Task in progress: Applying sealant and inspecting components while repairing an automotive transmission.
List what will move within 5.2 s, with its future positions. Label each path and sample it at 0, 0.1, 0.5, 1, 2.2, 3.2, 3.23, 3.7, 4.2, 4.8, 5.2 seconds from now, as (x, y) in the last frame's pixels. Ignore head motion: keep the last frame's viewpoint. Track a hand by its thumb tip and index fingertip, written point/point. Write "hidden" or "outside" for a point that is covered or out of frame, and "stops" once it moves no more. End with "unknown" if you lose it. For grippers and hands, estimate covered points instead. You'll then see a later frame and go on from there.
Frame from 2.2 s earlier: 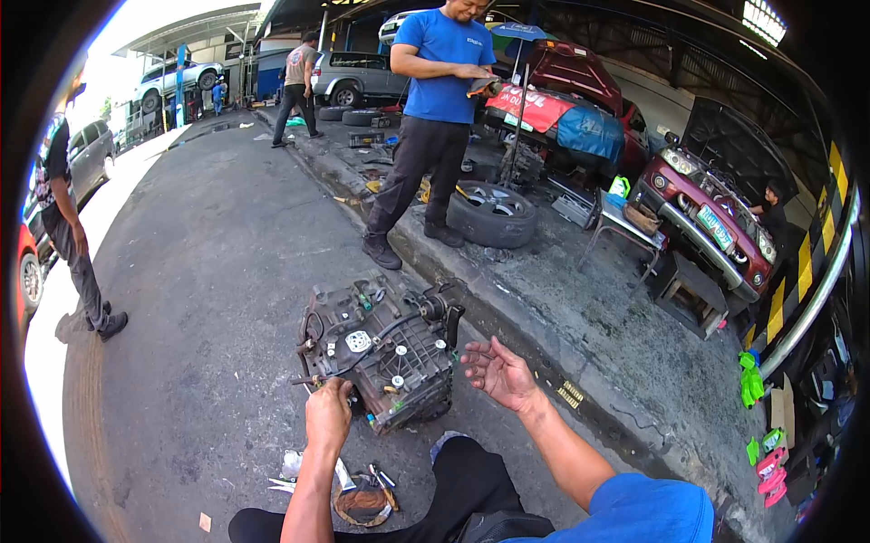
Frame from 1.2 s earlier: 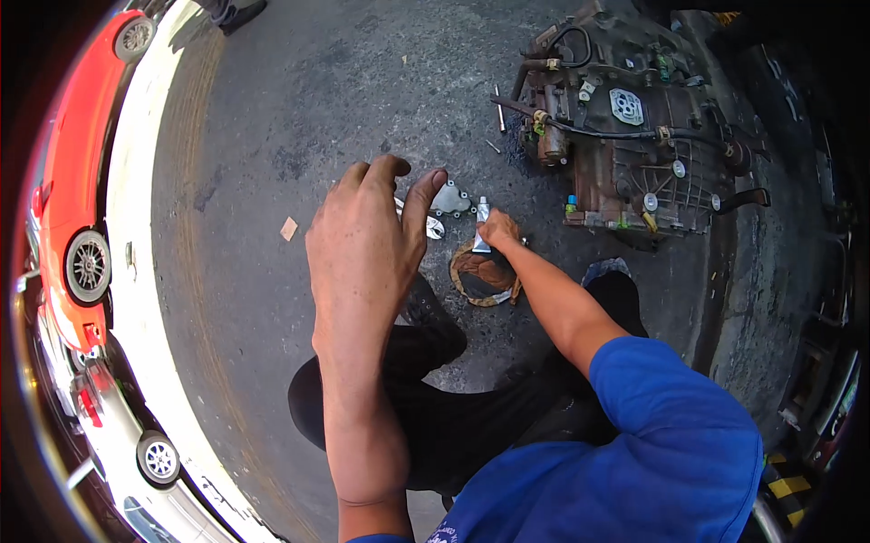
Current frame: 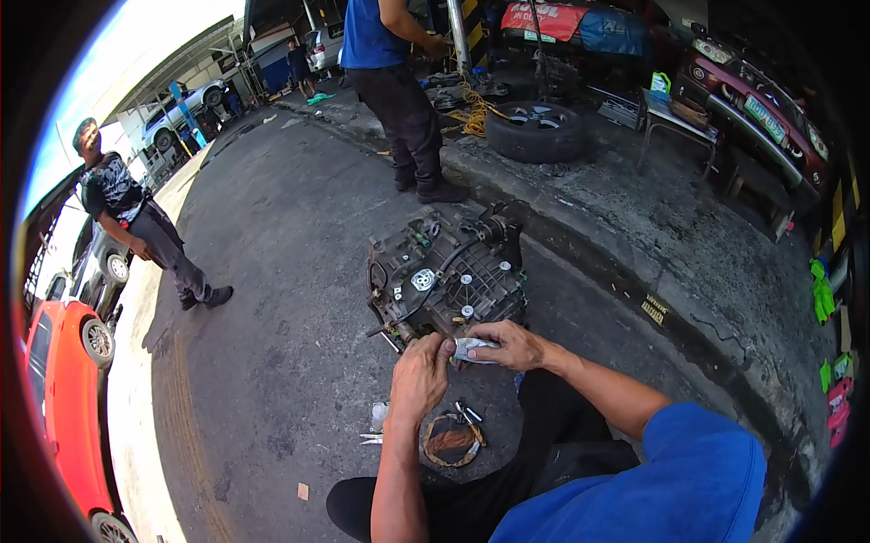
silver sealant tube: (472, 349) (476, 347) (464, 339) (457, 330) (412, 333) (385, 342) (384, 344) (407, 340) (458, 299) (515, 296) (372, 308)
left hand: (451, 342)/(442, 344) (453, 339)/(444, 347) (439, 336)/(433, 337) (426, 322)/(421, 330) (383, 320)/(418, 325) (365, 321)/(390, 319) (363, 323)/(387, 321) (383, 315)/(411, 317) (477, 304)/(458, 300) (522, 306)/(496, 299) (392, 311)/(362, 313)
right hand: (470, 352)/(466, 348) (474, 353)/(472, 340) (464, 347)/(460, 329) (466, 340)/(462, 321) (522, 201)/(525, 192) (485, 191)/(502, 197) stops

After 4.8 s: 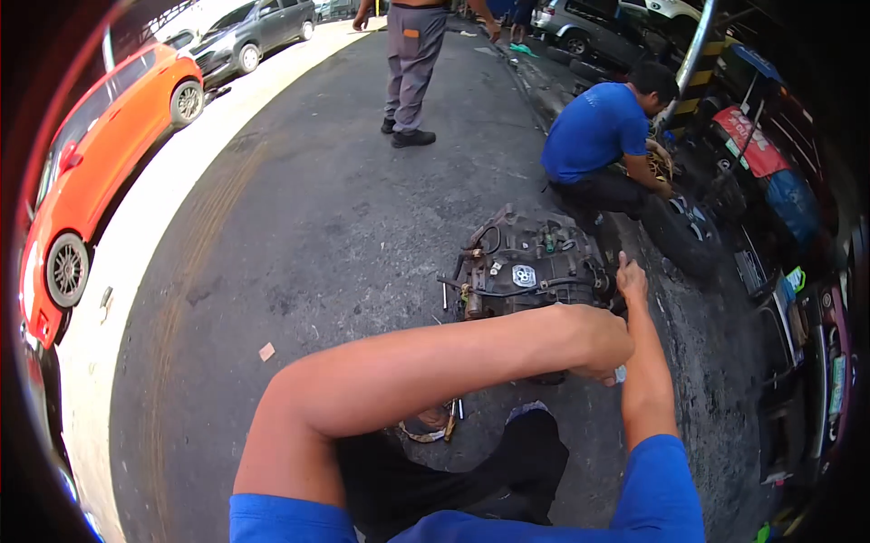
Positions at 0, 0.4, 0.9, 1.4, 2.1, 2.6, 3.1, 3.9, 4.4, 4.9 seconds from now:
silver sealant tube: (620, 373) (504, 277) (565, 335) (566, 488) (491, 275) (469, 307) (441, 285) stops
left hand: (611, 382)/(593, 356) (521, 295)/(485, 269) (525, 374)/(521, 306) (524, 435)/(599, 414) (501, 300)/(474, 272) (482, 274)/(490, 297) (443, 247)/(467, 259) (423, 246)/(447, 258) (432, 245)/(452, 258) (437, 247)/(456, 261)
right hand: (625, 250)/(632, 265) (628, 252)/(634, 266) (626, 253)/(632, 266) (623, 252)/(629, 264) (629, 255)/(635, 266) (632, 258)/(637, 265) (577, 384)/(578, 384) (529, 403)/(535, 400) stops

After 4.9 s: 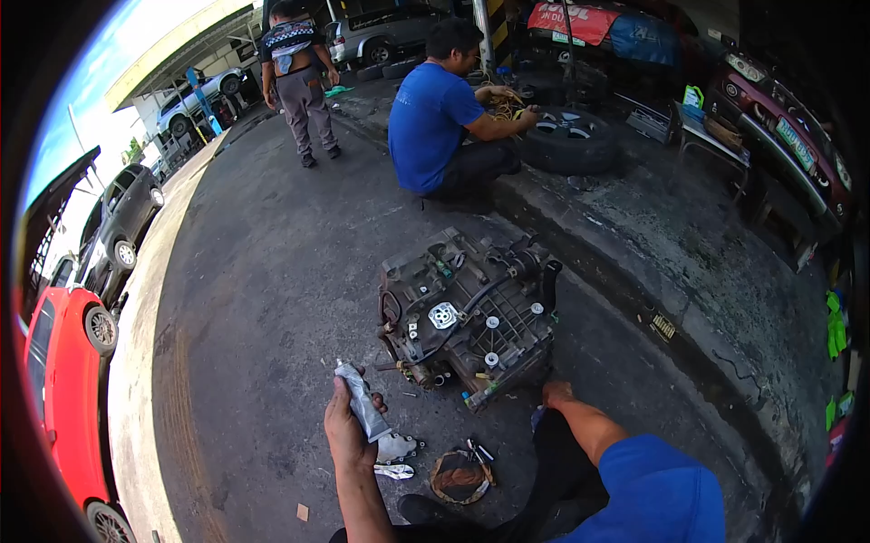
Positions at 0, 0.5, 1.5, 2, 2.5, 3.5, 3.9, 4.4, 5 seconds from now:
silver sealant tube: (362, 400) (365, 397) (382, 401) (398, 401) (399, 402) (377, 401) (377, 398) (379, 397) (416, 378)
left hand: (337, 376)/(365, 370) (340, 369)/(367, 361) (355, 372)/(386, 364) (380, 369)/(407, 373) (379, 373)/(407, 370) (350, 373)/(378, 366) (354, 373)/(379, 366) (361, 371)/(384, 364) (426, 378)/(423, 382)
right hand: (548, 398)/(548, 395) (578, 368)/(585, 373) (522, 209)/(531, 210) (531, 217)/(538, 216) (529, 217)/(536, 215) (532, 216)/(544, 215) (534, 213)/(545, 213) (533, 218)/(538, 208) (439, 348)/(423, 345)

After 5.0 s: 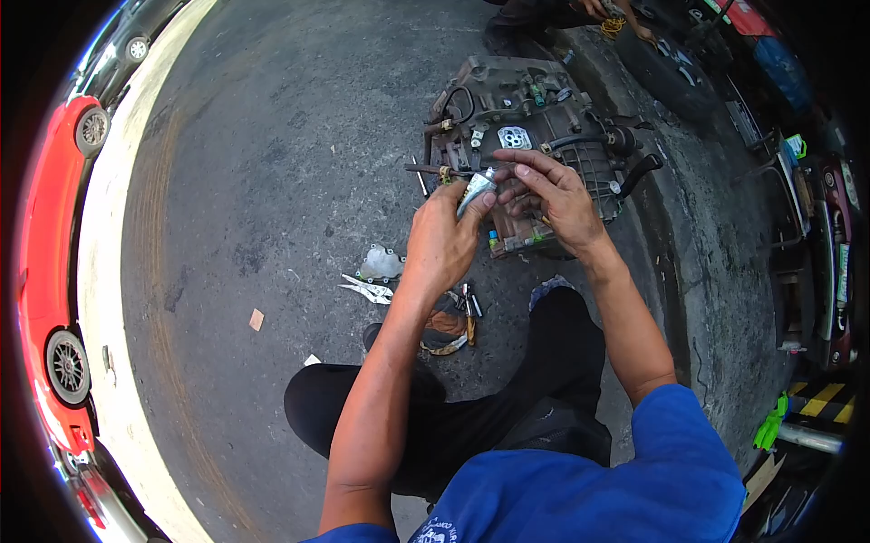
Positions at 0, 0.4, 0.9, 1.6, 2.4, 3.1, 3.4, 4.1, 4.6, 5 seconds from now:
silver sealant tube: (474, 191) (472, 193) (478, 194) (496, 190) (500, 214) (499, 202) (491, 184) stops
left hand: (493, 195)/(474, 200) (487, 198)/(464, 194) (489, 200)/(472, 189) (504, 200)/(491, 189) (507, 226)/(493, 212) (506, 214)/(493, 200) (499, 193)/(489, 179) (501, 194)/(489, 182) (503, 192)/(491, 180) (491, 194)/(483, 180)
right hand: (521, 168)/(499, 157) (515, 185)/(494, 171) (518, 188)/(500, 170) (533, 192)/(518, 168) (564, 200)/(555, 182) (565, 193)/(555, 176) (571, 188)/(562, 173) unknown

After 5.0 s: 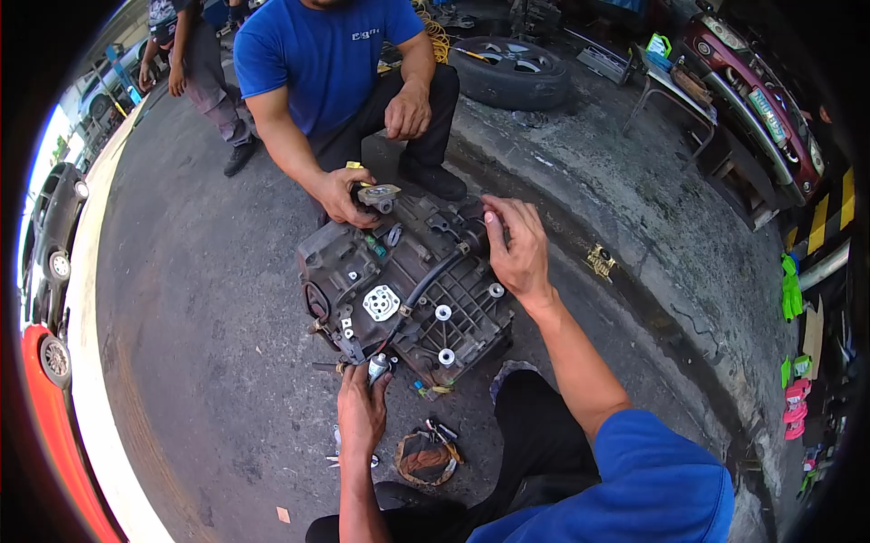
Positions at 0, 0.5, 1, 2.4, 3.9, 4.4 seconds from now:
silver sealant tube: (377, 368) (361, 372) (357, 389) (381, 379) (410, 422) outside
left hand: (383, 379)/(370, 366) (375, 378)/(361, 372) (370, 398)/(354, 387) (391, 387)/(375, 378) (420, 427)/(405, 424) outside
right hand: (488, 218)/(487, 200) (554, 47)/(581, 38) (553, 50)/(583, 40) (475, 190)/(480, 171) (482, 196)/(490, 173) (665, 476)/(663, 468)

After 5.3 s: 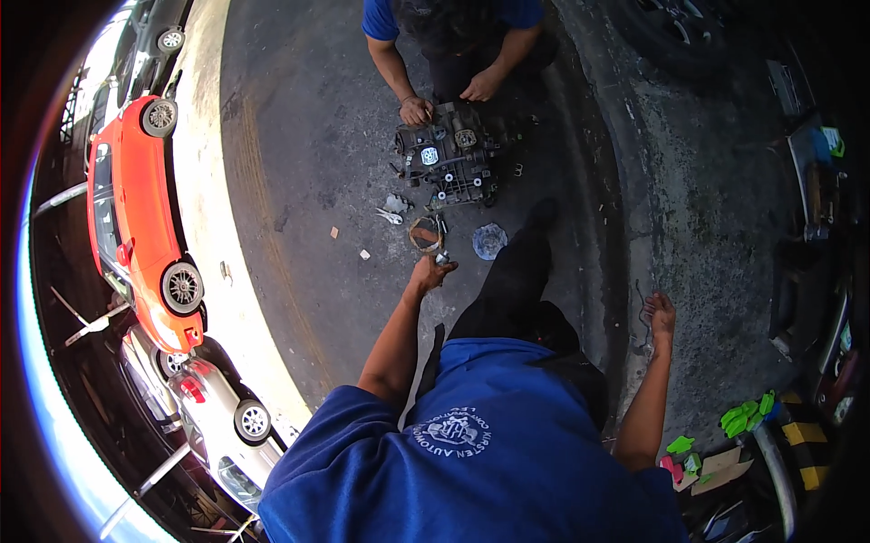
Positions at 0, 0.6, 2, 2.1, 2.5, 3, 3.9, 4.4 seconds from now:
silver sealant tube: (440, 259) (527, 148) (717, 33) (718, 34) (741, 27) hidden hidden outside
left hand: (455, 263)/(440, 264) (552, 152)/(543, 160) (726, 38)/(719, 42) (727, 42)/(722, 46) (745, 29)/(746, 36) unknown
right hand: (656, 292)/(652, 290) (713, 275)/(705, 277) (800, 169)/(796, 172) (805, 154)/(802, 156) unknown

